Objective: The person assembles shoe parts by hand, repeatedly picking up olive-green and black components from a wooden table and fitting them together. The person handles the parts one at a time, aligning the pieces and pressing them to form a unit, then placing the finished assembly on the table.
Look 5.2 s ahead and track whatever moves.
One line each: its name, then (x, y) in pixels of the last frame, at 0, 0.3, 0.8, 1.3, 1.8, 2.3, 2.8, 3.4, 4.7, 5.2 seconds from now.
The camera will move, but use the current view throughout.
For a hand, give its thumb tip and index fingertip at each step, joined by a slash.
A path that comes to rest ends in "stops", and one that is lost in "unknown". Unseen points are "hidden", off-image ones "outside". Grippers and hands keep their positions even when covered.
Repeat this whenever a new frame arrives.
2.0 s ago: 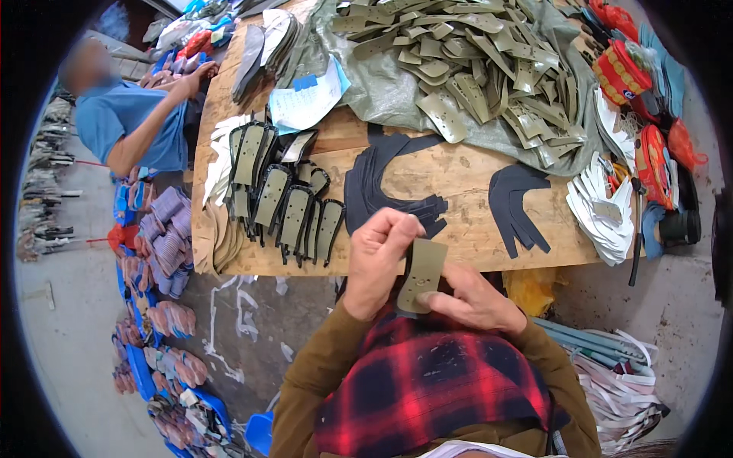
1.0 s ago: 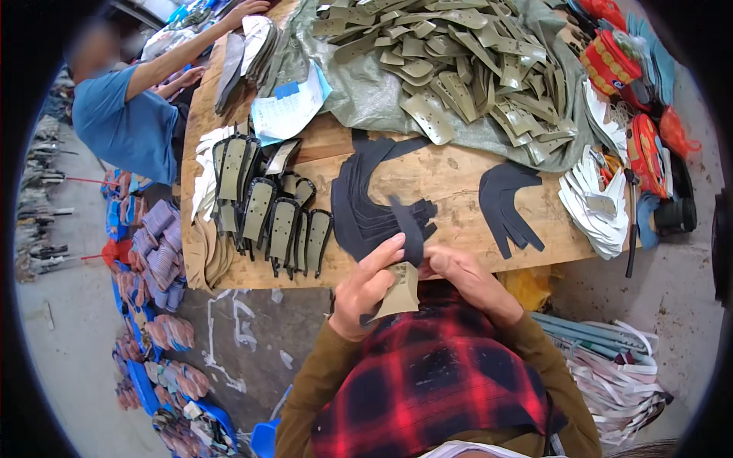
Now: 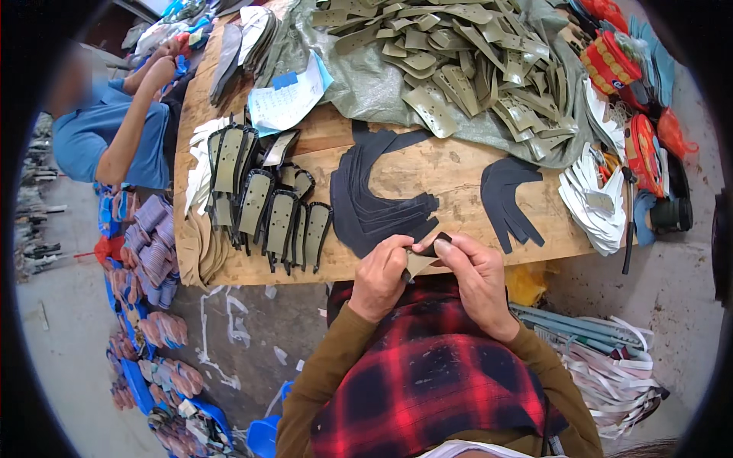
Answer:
olive-green perforated plate: (419, 262) (410, 246) (425, 285) (410, 268) (441, 297) (438, 299) (437, 270) (448, 259) (429, 257) (429, 255)
black curved fabric strip: (433, 244) (420, 237) (414, 264) (414, 310) (463, 319) (448, 311) (443, 284) (459, 276) (422, 244) (419, 251)
left hand: (402, 263)/(404, 252) (407, 256)/(399, 247) (439, 284)/(447, 278) (391, 222)/(400, 247) (430, 305)/(432, 259) (423, 283)/(418, 286) (420, 264)/(418, 265) (440, 261)/(440, 267) (434, 265)/(448, 268) (442, 288)/(444, 276)
right hand: (445, 245)/(428, 246) (493, 199)/(472, 196) (434, 241)/(445, 260) (410, 254)/(425, 266) (437, 289)/(452, 284) (434, 287)/(441, 271) (445, 238)/(447, 238) (460, 206)/(444, 221) (434, 238)/(425, 220) (426, 265)/(420, 223)

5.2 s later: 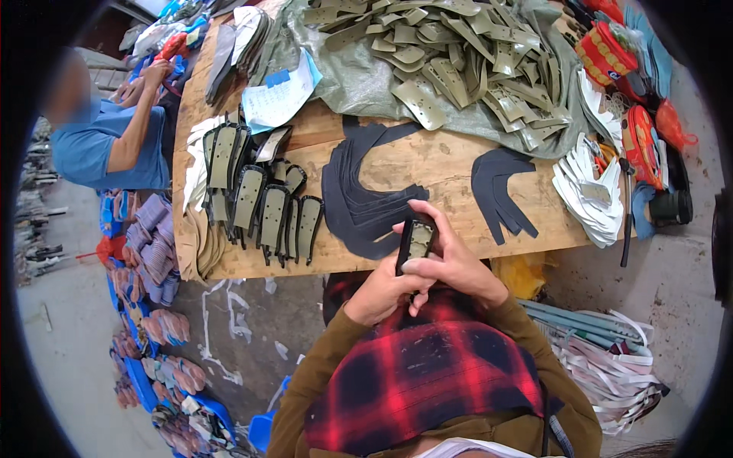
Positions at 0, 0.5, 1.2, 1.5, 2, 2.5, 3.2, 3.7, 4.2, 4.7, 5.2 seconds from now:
olive-green perforated plate: (418, 246) (284, 189) (330, 187) stops
black curved fabric strip: (405, 242) (298, 184) (343, 186) stops
olive-green perforated plate: hidden hidden hidden hidden (528, 52) (529, 108) (482, 245) (432, 244) (433, 239) (424, 250) (419, 272)
black curved fabric strip: hidden hidden hidden (424, 217) (371, 244) (362, 235) (395, 243) (387, 231) (387, 229) (388, 219) (445, 235)
stack of black curved fabric pieces: (360, 208) (351, 211) (413, 204) (413, 196) stops
left hand: (432, 278)/(434, 267) (311, 209)/(286, 188) (356, 218)/(334, 199) (418, 258)/(417, 249) (377, 240)/(393, 247) (348, 228)/(370, 215) (379, 232)/(402, 214) (382, 239)/(407, 221) (384, 237)/(409, 220) (383, 229)/(403, 215) (389, 259)/(389, 246)
right hand: (414, 256)/(409, 214) (368, 247)/(361, 215) (438, 244)/(440, 226) (437, 247)/(444, 239) (534, 44)/(533, 50) (558, 106)/(547, 110) (488, 240)/(482, 240) (426, 252)/(430, 236) (428, 247)/(429, 236) (430, 260)/(430, 245) (429, 279)/(430, 272)

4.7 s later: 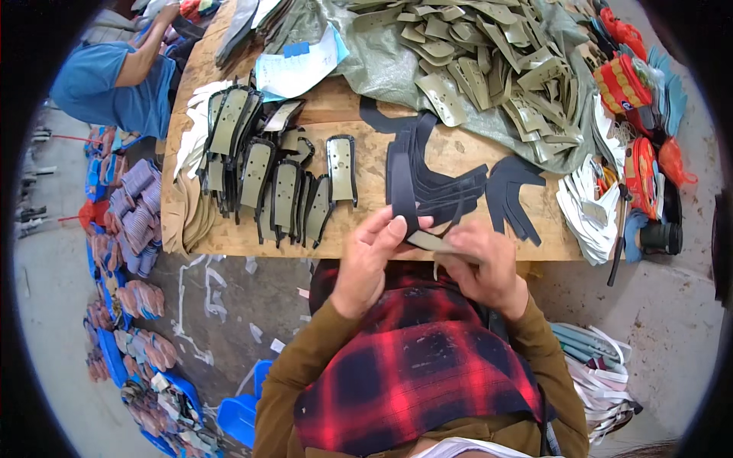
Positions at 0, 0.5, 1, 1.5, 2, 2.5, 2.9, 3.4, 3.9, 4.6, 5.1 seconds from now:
olive-green perforated plate: (438, 245) (431, 267) (430, 260) (438, 266) (429, 261) (443, 252) (443, 255) (427, 241) (403, 261) (422, 250) (423, 239)
black curved fabric strip: (404, 208) (461, 233) (464, 231) (432, 240) (426, 232) (432, 247) (443, 222) (419, 236) (425, 210) (441, 226) (437, 231)
left hand: (399, 218)/(417, 207) (401, 250)/(404, 237) (404, 263)/(417, 246) (409, 247)/(439, 244) (430, 239)/(438, 239) (411, 229)/(433, 242) (429, 240)/(433, 252) (414, 250)/(422, 228) (411, 260)/(404, 243) (401, 247)/(405, 239) (399, 244)/(403, 231)
right hand: (441, 256)/(446, 241) (439, 275)/(443, 268) (433, 273)/(443, 265) (432, 273)/(439, 252) (421, 274)/(427, 245) (460, 231)/(445, 245) (471, 218)/(452, 234) (429, 247)/(422, 219) (440, 228)/(416, 239) (440, 231)/(428, 226) (468, 227)/(449, 221)

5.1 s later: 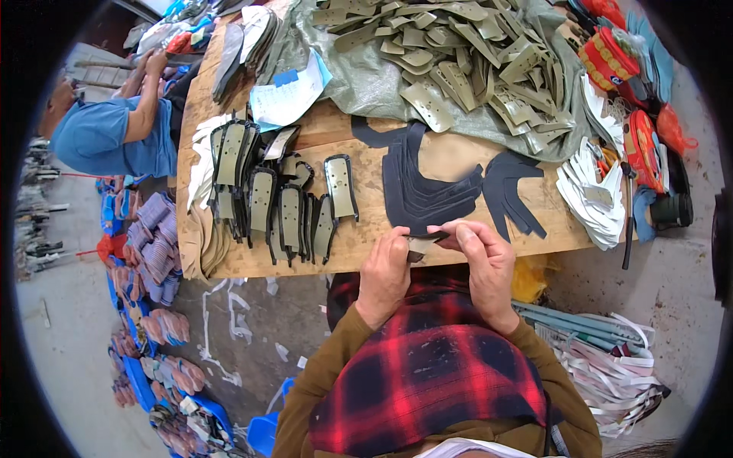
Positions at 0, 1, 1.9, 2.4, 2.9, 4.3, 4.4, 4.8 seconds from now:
olive-green perforated plate: (423, 245) (428, 236) (432, 266) (416, 248) (445, 317) (443, 264) (446, 252) (440, 229)
black curved fabric strip: (435, 236) (443, 227) (423, 251) (409, 212) (430, 296) (432, 250) (437, 237) (431, 218)
left hand: (403, 253)/(404, 239) (413, 247)/(413, 234) (432, 263)/(434, 247) (387, 205)/(401, 211) (433, 318)/(428, 307) (427, 265)/(432, 266) (431, 255)/(435, 255) (427, 235)/(432, 233)
right hand: (462, 229)/(444, 225) (468, 224)/(449, 217) (443, 213)/(444, 231) (420, 241)/(428, 256) (446, 306)/(451, 310) (452, 225)/(451, 233) (464, 208)/(453, 222) (454, 221)/(435, 196)

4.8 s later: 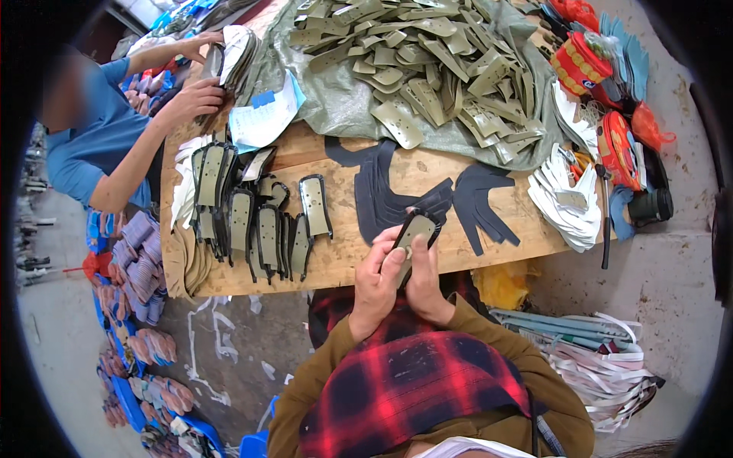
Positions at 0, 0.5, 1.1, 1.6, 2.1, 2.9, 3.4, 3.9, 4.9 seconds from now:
olive-green perforated plate: (315, 206) (315, 206) (315, 206) (315, 206) (315, 206) (311, 188) stops
black curved fabric strip: (326, 204) (326, 204) (326, 204) (326, 204) (326, 204) (320, 186) stops
olive-green perforated plate: (412, 243) (406, 268) (395, 265) (308, 197) (330, 183) (296, 198) stops
black curved fabric strip: (402, 232) (395, 259) (383, 251) (315, 205) (342, 181) (284, 204) stops
olive-green perforated plate: hidden hidden hidden hidden hidden hidden hidden (491, 110) (522, 139)
black curved fabric strip: (345, 158) (345, 158) (345, 158) (345, 158) (345, 158) (338, 148) (335, 212) (366, 232) (378, 241)
left hand: (399, 249)/(405, 247) (370, 246)/(420, 266) (395, 265)/(415, 274) (304, 225)/(270, 207) (368, 236)/(365, 225) (355, 206)/(350, 193) (317, 203)/(337, 198) (346, 224)/(369, 216) (360, 228)/(385, 211)
right hand: (424, 234)/(406, 211) (416, 228)/(414, 230) (406, 240)/(399, 227) (390, 247)/(393, 232) (392, 241)/(394, 231) (346, 150)/(352, 142) (471, 81)/(465, 60) (504, 121)/(510, 104) (541, 150)/(510, 144)

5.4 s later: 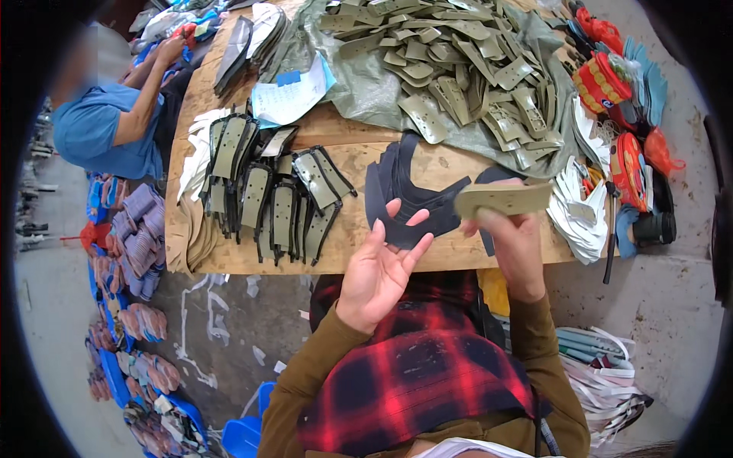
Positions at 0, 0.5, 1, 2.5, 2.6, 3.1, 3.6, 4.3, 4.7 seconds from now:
olive-green perforated plate: (503, 200) (439, 226) (432, 226) (416, 259) (414, 258) (424, 252) (419, 247) (425, 245) (417, 249)
black curved fabric strip: (396, 234) (388, 224) (386, 220) (449, 218) (448, 217) (414, 239) (408, 240) (413, 227) (388, 183)
left hand: (376, 220)/(400, 203) (379, 227)/(405, 209) (380, 225)/(406, 206) (392, 259)/(396, 247) (393, 255)/(396, 249) (402, 249)/(415, 244) (418, 218)/(419, 222) (419, 253)/(405, 258) (401, 250)/(407, 224)
right hand: (481, 212)/(478, 193) (427, 244)/(430, 224) (421, 243)/(427, 222) (425, 266)/(427, 252) (418, 273)/(423, 249) (427, 271)/(428, 249) (422, 275)/(414, 248) (430, 274)/(423, 249) (409, 259)/(416, 213)

